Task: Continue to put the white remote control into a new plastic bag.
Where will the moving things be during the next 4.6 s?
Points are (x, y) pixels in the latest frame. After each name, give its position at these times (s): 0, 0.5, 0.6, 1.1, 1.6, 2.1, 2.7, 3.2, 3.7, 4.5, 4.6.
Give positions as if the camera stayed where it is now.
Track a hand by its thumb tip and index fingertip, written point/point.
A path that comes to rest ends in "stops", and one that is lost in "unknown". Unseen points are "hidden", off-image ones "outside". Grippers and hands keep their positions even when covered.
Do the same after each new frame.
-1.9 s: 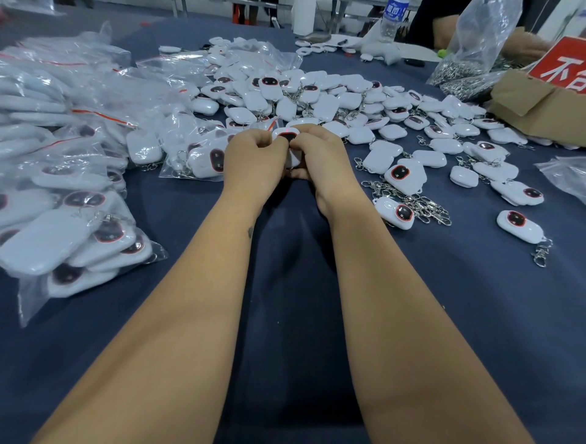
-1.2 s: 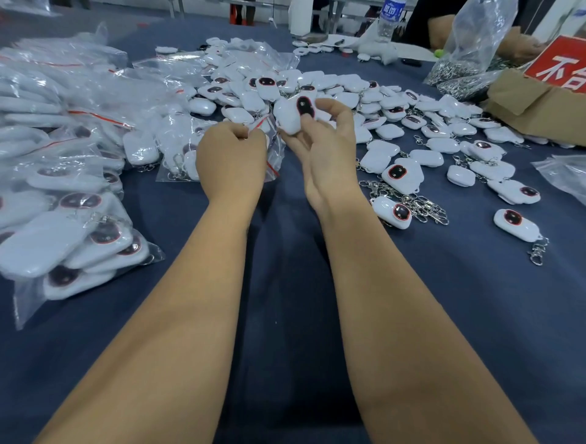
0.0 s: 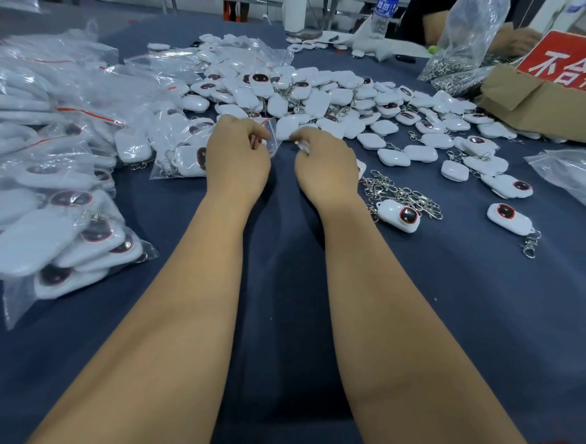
clear zip bag with red seal: (190, 149) (194, 152) (193, 152) (196, 152) (196, 152) (196, 152) (196, 152) (196, 152) (193, 153) (224, 129) (210, 121)
white keychain remote control: (304, 145) (298, 125) (295, 126) (283, 130) (283, 129) (281, 134) (284, 134) (281, 132) (290, 129) hidden hidden
left hand: (250, 142)/(267, 135) (259, 148)/(285, 136) (255, 151)/(284, 135) (271, 145)/(276, 158) (278, 135)/(285, 149) (273, 128)/(277, 136) (279, 131)/(283, 133) (276, 129)/(280, 129) (270, 130)/(272, 127) (196, 101)/(202, 98) (168, 97)/(176, 94)
right hand: (308, 153)/(293, 132) (293, 130)/(300, 118) (290, 133)/(295, 120) (282, 154)/(275, 128) (282, 154)/(276, 128) (285, 137)/(275, 123) (288, 139)/(278, 126) (286, 138)/(274, 121) (294, 127)/(293, 120) (287, 133)/(272, 116) (314, 140)/(304, 125)

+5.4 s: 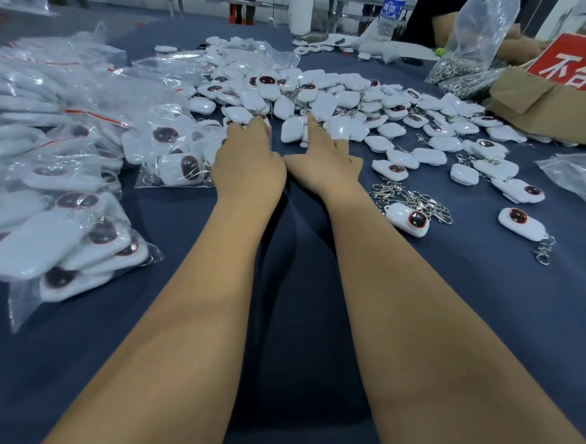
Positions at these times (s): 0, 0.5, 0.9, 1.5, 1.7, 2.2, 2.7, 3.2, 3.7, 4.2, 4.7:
white keychain remote control: hidden (300, 150) (306, 146) (288, 140) (288, 142) (290, 139) (290, 140) (290, 140) (285, 137) (310, 137) (299, 116)
left hand: (259, 147)/(259, 126) (250, 152)/(266, 142) (266, 145)/(282, 141) (269, 141)/(282, 148) (271, 141)/(281, 145) (283, 142)/(285, 151) (285, 136)/(284, 130) (287, 138)/(286, 135) (281, 136)/(281, 136) (271, 146)/(269, 146) (254, 139)/(250, 157)
right hand: (285, 157)/(311, 113) (294, 153)/(301, 139) (321, 129)/(309, 131) (286, 158)/(284, 128) (280, 161)/(282, 131) (287, 151)/(286, 129) (297, 149)/(286, 131) (296, 150)/(285, 132) (291, 151)/(277, 131) (311, 136)/(317, 129) (294, 131)/(310, 120)

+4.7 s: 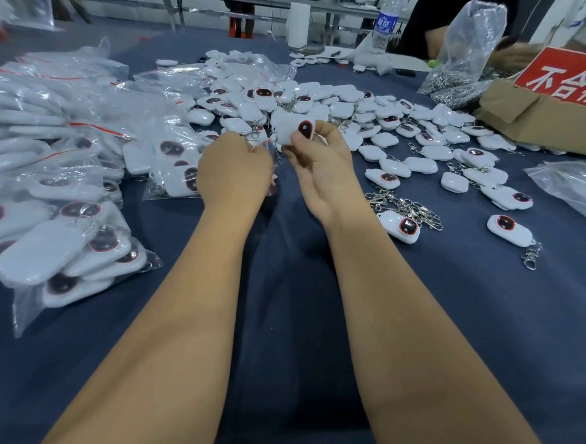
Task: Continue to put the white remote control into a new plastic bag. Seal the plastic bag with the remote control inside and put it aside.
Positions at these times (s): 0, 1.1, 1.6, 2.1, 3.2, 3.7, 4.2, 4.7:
clear zip bag with red seal: (183, 165) (296, 160) (282, 195) (286, 190) stops
left hand: (251, 149)/(247, 166) (233, 130)/(248, 139) (259, 120)/(280, 144) (251, 119)/(265, 137) (251, 132)/(258, 138) (251, 137)/(259, 145) (263, 138)/(269, 147) (277, 144)/(271, 135)
right hand: (289, 141)/(304, 131) (342, 121)/(326, 125) (294, 140)/(290, 149) (307, 141)/(308, 130) (314, 145)/(312, 151) (310, 142)/(309, 148) (303, 142)/(303, 149) (293, 146)/(296, 147)

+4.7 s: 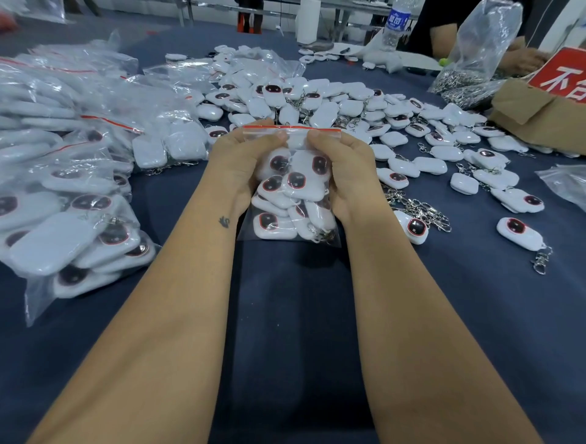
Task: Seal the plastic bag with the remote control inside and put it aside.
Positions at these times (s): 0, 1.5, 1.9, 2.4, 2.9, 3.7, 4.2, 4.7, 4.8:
clear zip bag with red seal: (291, 187) (293, 191) (293, 189) (292, 187) (293, 186) (296, 168) (209, 110) (87, 94) (65, 96)
clear zip bag with red seal: hidden hidden hidden hidden hidden hidden hidden (119, 97) (139, 95)
left hand: (286, 141)/(280, 132) (294, 150)/(295, 149) (285, 141)/(288, 146) (261, 128)/(272, 141) (262, 127)/(278, 138) (275, 120)/(286, 139) (146, 55)/(146, 83) outside (41, 40)/(27, 11)
right hand: (302, 143)/(305, 144) (293, 152)/(322, 126) (298, 148)/(317, 122) (311, 139)/(327, 118) (319, 142)/(340, 123) (320, 133)/(309, 150) (201, 74)/(189, 81) (115, 123)/(128, 76) (120, 136)/(127, 99)

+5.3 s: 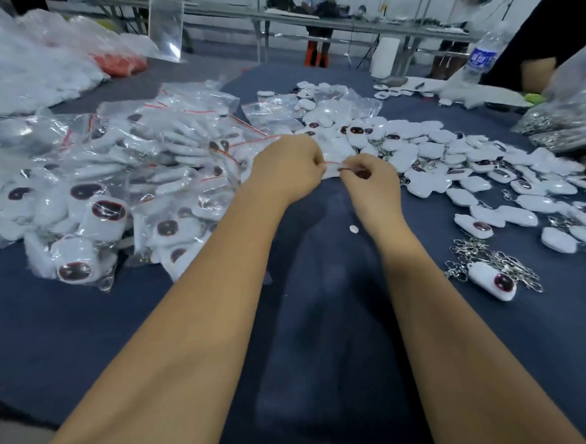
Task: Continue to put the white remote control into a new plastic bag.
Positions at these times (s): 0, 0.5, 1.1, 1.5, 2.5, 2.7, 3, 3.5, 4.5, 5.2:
clear zip bag with red seal: (316, 151) (347, 158) (346, 158) (348, 160) (331, 167) (339, 164) (336, 163) (332, 160) (325, 163) (324, 161)
white keychain remote control: hidden hidden hidden hidden (404, 192) (399, 195) (387, 183) (388, 182) (371, 184) (371, 188)
left hand: (316, 165)/(310, 181) (373, 186)/(377, 191) (362, 199)/(370, 193) (369, 194)/(371, 191) (319, 180)/(316, 163) (336, 196)/(357, 196) (347, 197)/(358, 185) (344, 186)/(352, 174) (359, 185)/(369, 180) (365, 185)/(374, 189)
right hand: (345, 172)/(338, 162) (384, 191)/(376, 187) (363, 186)/(370, 185) (369, 184)/(369, 185) (395, 200)/(408, 183) (396, 203)/(404, 182) (407, 184)/(393, 190) (382, 191)/(393, 174) (364, 196)/(361, 194) (372, 192)/(366, 180)

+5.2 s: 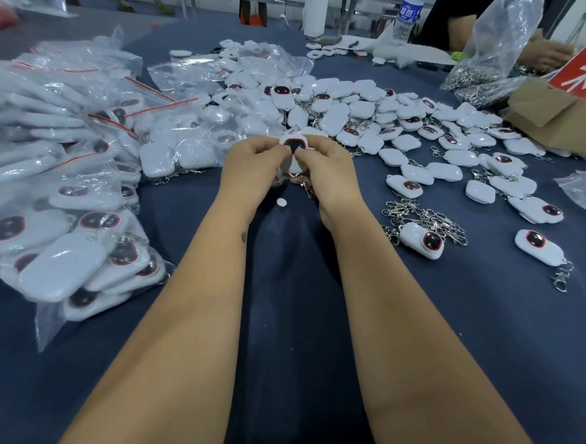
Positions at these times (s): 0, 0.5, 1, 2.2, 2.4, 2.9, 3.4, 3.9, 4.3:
clear zip bag with red seal: (233, 124) (234, 125) (234, 125) (230, 131) (217, 128) (235, 125) (192, 142) (192, 138) (216, 137)
white keychain remote control: (294, 152) (295, 154) (297, 154) (301, 131) (288, 143) (249, 138) hidden hidden hidden
bunch of white keychain remote controls: hidden hidden hidden hidden hidden (317, 102) (311, 97) (281, 122) (317, 146)
left hand: (287, 150)/(296, 153) (291, 153)/(293, 162) (290, 148)/(297, 155) (269, 147)/(276, 148) (259, 142)/(268, 143) (212, 115)/(216, 111) (204, 133)/(194, 113) (197, 132)/(181, 115) (247, 139)/(248, 124)
right hand: (296, 157)/(288, 144) (295, 155)/(291, 147) (297, 152)/(293, 147) (293, 146)/(308, 135) (280, 153)/(297, 141) (311, 138)/(300, 126) (288, 91)/(300, 70) (261, 141)/(260, 118) (291, 166)/(310, 144)

